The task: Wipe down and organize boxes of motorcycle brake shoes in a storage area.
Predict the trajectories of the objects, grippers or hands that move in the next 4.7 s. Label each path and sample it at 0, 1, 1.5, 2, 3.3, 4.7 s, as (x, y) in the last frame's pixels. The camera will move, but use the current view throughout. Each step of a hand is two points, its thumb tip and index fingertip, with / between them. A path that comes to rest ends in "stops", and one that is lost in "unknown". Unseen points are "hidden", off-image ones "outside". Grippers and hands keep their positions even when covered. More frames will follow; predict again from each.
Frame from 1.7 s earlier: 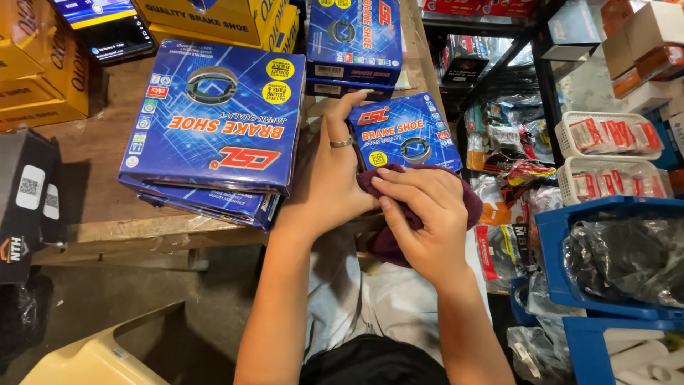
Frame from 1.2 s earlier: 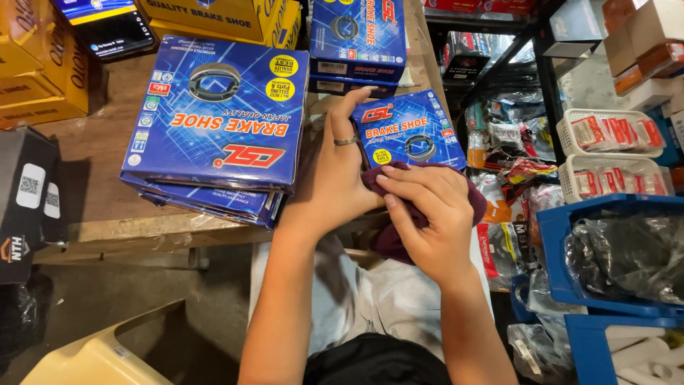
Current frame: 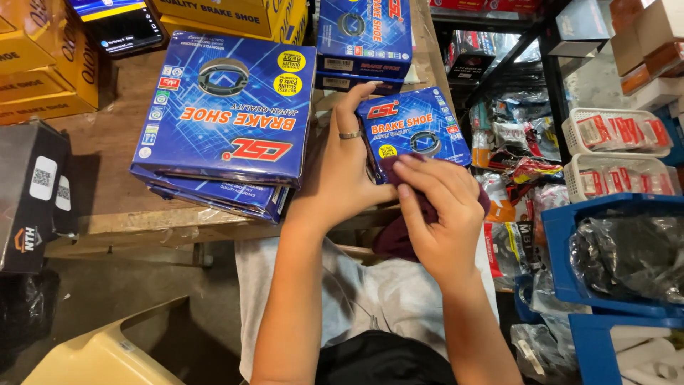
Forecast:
maroon cloth: (419, 212) (424, 216) (418, 219) (423, 217) (485, 133) (424, 200)
left hand: (398, 182)/(370, 86) (407, 190)/(368, 88) stops
right hand: (399, 189)/(398, 168) (408, 117)/(439, 78) (413, 148)/(437, 95) (426, 178)/(466, 118) (525, 83)/(518, 44) (401, 134)/(421, 82)

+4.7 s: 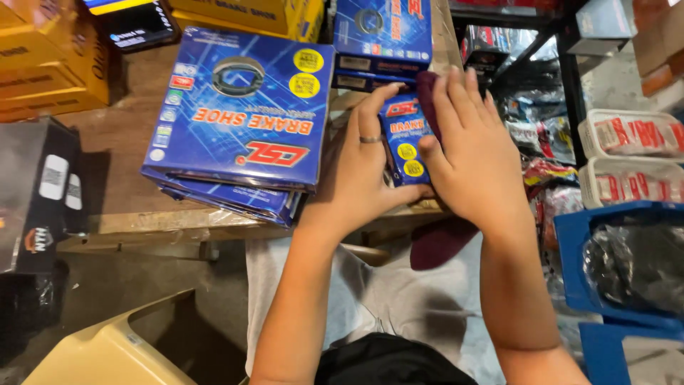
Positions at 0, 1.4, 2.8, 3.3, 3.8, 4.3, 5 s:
maroon cloth: (440, 203) (443, 209) (457, 171) (459, 172) (458, 172) (462, 170) (458, 174)
small blue brake shoe box: (421, 137) (424, 139) (434, 130) stops
right hand: (420, 135)/(442, 80) (427, 136)/(455, 84) (450, 137)/(464, 87) (451, 138)/(466, 88) (450, 139)/(466, 88) (465, 146)/(474, 96) (454, 148)/(478, 98)

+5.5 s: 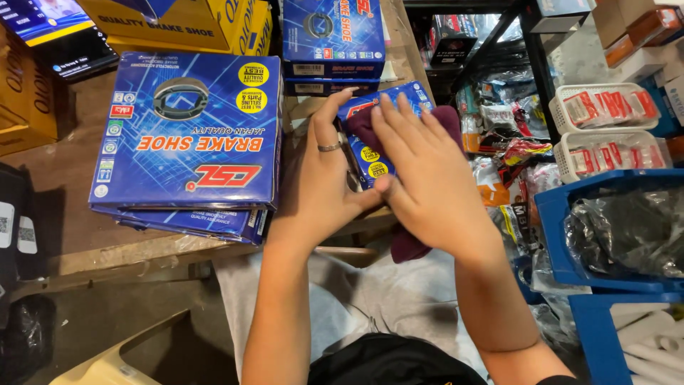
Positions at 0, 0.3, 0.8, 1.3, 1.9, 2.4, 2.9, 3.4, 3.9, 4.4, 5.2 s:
maroon cloth: (411, 171) (410, 181) (409, 181) (407, 173) (412, 163) (420, 158) (409, 182) (422, 161) (406, 174) (422, 156) (410, 161)
left hand: (390, 186)/(345, 93) (394, 196)/(344, 96) (392, 195)/(344, 97) (389, 190)/(343, 94) (405, 192)/(340, 94) (392, 192)/(341, 93) (398, 196)/(339, 92) (388, 188)/(341, 92) (385, 193)/(337, 92) (378, 191)/(339, 92) (396, 203)/(331, 91)
right hand: (376, 178)/(374, 108) (391, 145)/(403, 93) (388, 148)/(410, 92) (387, 171)/(383, 104) (366, 189)/(365, 119) (353, 195)/(360, 113) (382, 144)/(393, 85) (350, 209)/(361, 126) (382, 157)/(389, 90) (341, 225)/(344, 139) (358, 198)/(360, 123)

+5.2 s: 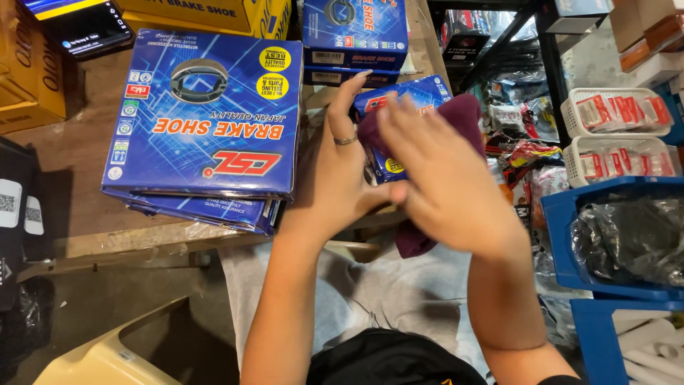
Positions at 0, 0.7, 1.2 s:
maroon cloth: (433, 155) (436, 158) (427, 191)
left hand: (418, 198)/(354, 79) (403, 189)/(357, 79) (411, 192)/(357, 79)
right hand: (378, 191)/(382, 114) (389, 213)/(387, 127) (421, 139)/(426, 80)

